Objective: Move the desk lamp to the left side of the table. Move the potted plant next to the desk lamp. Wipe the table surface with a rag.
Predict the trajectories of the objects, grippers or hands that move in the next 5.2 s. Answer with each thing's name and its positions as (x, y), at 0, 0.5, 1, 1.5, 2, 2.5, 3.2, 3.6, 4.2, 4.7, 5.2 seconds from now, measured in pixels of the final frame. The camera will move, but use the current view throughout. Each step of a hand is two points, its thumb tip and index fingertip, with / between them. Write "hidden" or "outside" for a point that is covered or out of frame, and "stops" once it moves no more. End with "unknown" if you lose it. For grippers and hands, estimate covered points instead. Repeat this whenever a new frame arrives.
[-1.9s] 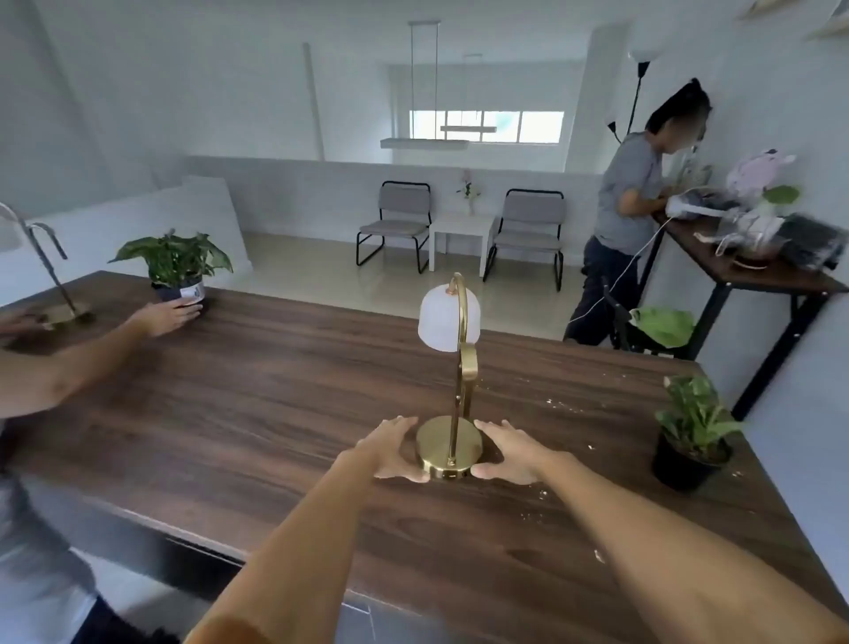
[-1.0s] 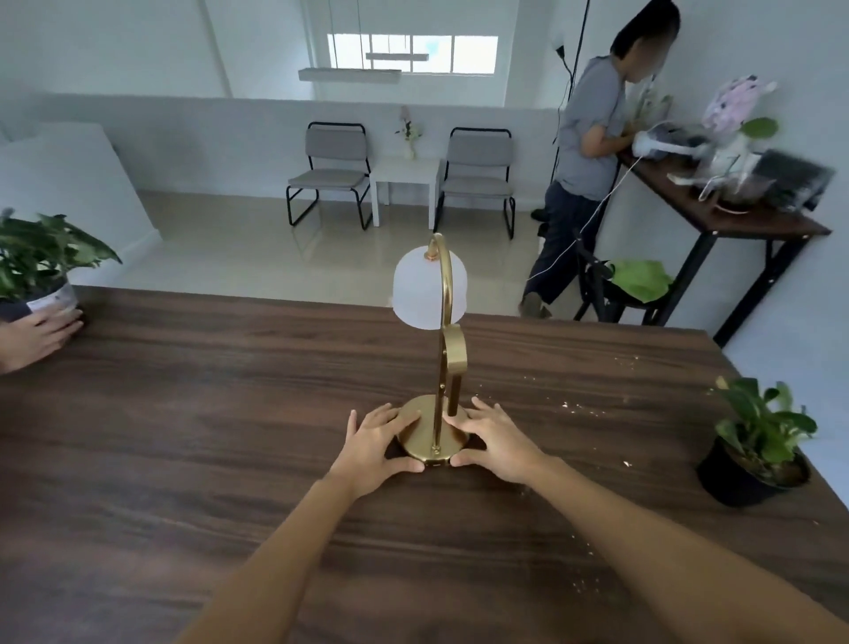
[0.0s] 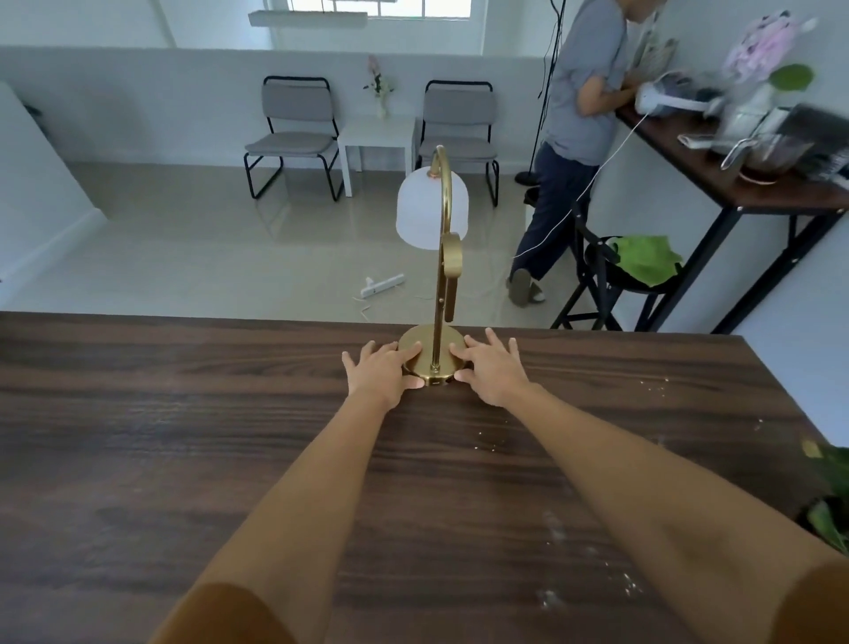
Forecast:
small green plant in black pot: (830, 502) (830, 502) (837, 531) (635, 356) (505, 317) stops
left hand: (418, 379)/(418, 340) (545, 465)/(537, 437) outside/(821, 539) (633, 394)/(609, 364) (491, 354)/(493, 329) (505, 515)/(475, 456) outside outside outside outside outside
right hand: (459, 371)/(451, 340) (655, 589)/(642, 561) outside (685, 396)/(671, 363) (525, 340)/(525, 326) (714, 435)/(700, 396) outside outside outside outside/(700, 597) outside

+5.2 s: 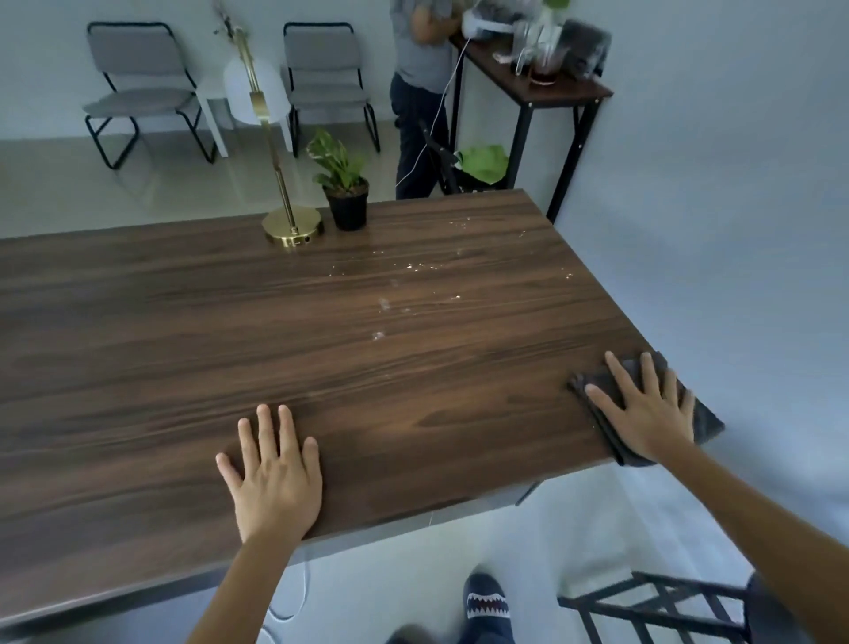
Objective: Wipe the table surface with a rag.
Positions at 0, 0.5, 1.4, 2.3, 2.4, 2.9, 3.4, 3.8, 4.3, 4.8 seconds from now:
dark gray rag: (646, 409) (635, 409) (568, 267) (453, 206) (417, 212) (511, 201) (487, 241) (415, 273) (375, 247) (431, 255)
left hand: (306, 440)/(280, 409) (443, 365)/(391, 332) (338, 320)/(293, 316) (339, 312)/(290, 311) (339, 314)/(290, 312) (340, 320)/(292, 322) (337, 313)/(289, 312) (306, 323)/(273, 317) (278, 348)/(233, 346) (275, 347)/(233, 341)
right hand: (593, 382)/(612, 355) (584, 399)/(596, 360) (523, 258)/(569, 249) (425, 200)/(444, 187) (389, 208)/(397, 193) (492, 194)/(506, 186) (456, 222)/(474, 210) (380, 271)/(379, 247) (347, 232)/(361, 215) (399, 243)/(413, 222)

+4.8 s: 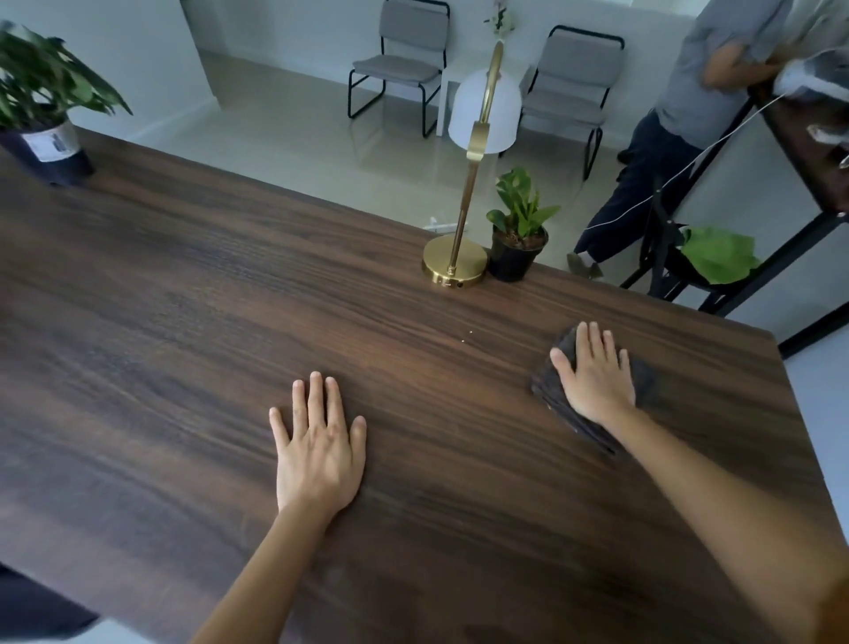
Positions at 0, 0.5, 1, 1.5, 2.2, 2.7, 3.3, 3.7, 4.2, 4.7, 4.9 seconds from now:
dark gray rag: (593, 386) (581, 446) (477, 436) (569, 329) (501, 388) (572, 534) outside (263, 578) (559, 533) outside outside
left hand: (358, 415)/(325, 379) (350, 418)/(325, 380) (351, 424)/(324, 384) (353, 418)/(325, 380) (219, 456)/(206, 423) (212, 471)/(196, 428) (190, 502)/(192, 445) (184, 498)/(185, 448) (214, 482)/(211, 434) (417, 523)/(400, 469) (422, 528)/(404, 469)
right hand: (558, 347)/(590, 325) (537, 415)/(556, 371) (427, 424)/(451, 370) (534, 301)/(554, 281) (453, 339)/(512, 326) (529, 466)/(587, 444) (478, 587)/(522, 521) (206, 551)/(262, 473) (510, 455)/(589, 458) outside outside

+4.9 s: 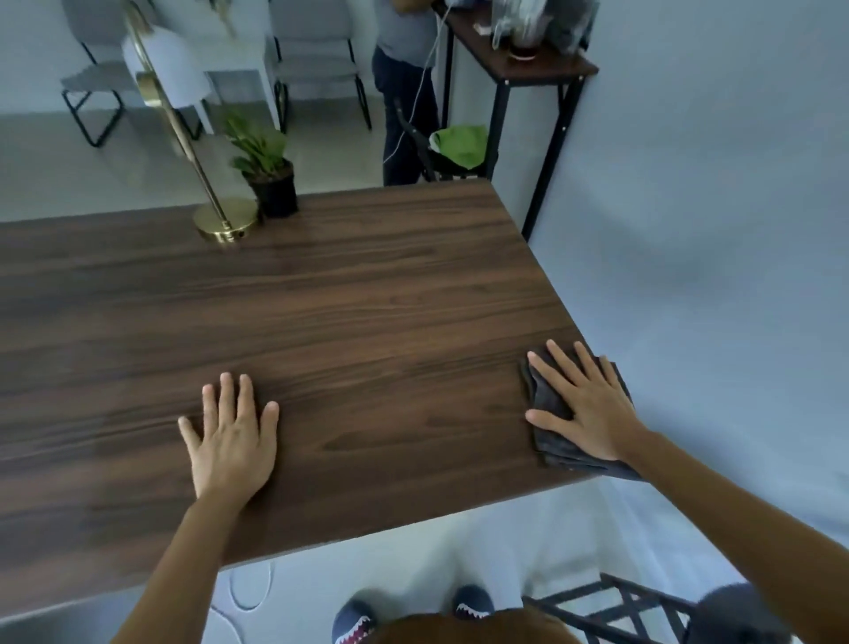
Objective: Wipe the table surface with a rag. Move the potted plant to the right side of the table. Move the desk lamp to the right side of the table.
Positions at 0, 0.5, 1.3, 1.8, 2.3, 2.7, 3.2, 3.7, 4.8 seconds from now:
brass desk lamp with white shade: (172, 125) (172, 125) (172, 125) (172, 125) (172, 125) (172, 125) (180, 118) (180, 122) (212, 133)
small green plant in black pot: (267, 167) (267, 167) (264, 167) (412, 145) (477, 162) stops
dark gray rag: (581, 413) (554, 393) stops
left hand: (271, 405)/(242, 379) (259, 294)/(232, 274) (254, 173)/(246, 164) (411, 151)/(401, 135) (472, 169)/(460, 151) (365, 182)/(352, 176) (223, 226)/(190, 222) (250, 227)/(210, 206) (272, 249)/(234, 227)
right hand: (530, 411)/(535, 354) (388, 258)/(391, 226) (282, 169)/(276, 164) (434, 152)/(435, 138) (494, 169)/(493, 156) (451, 154)/(467, 141) (246, 184)/(244, 176) (252, 221)/(266, 204) (284, 228)/(288, 206)

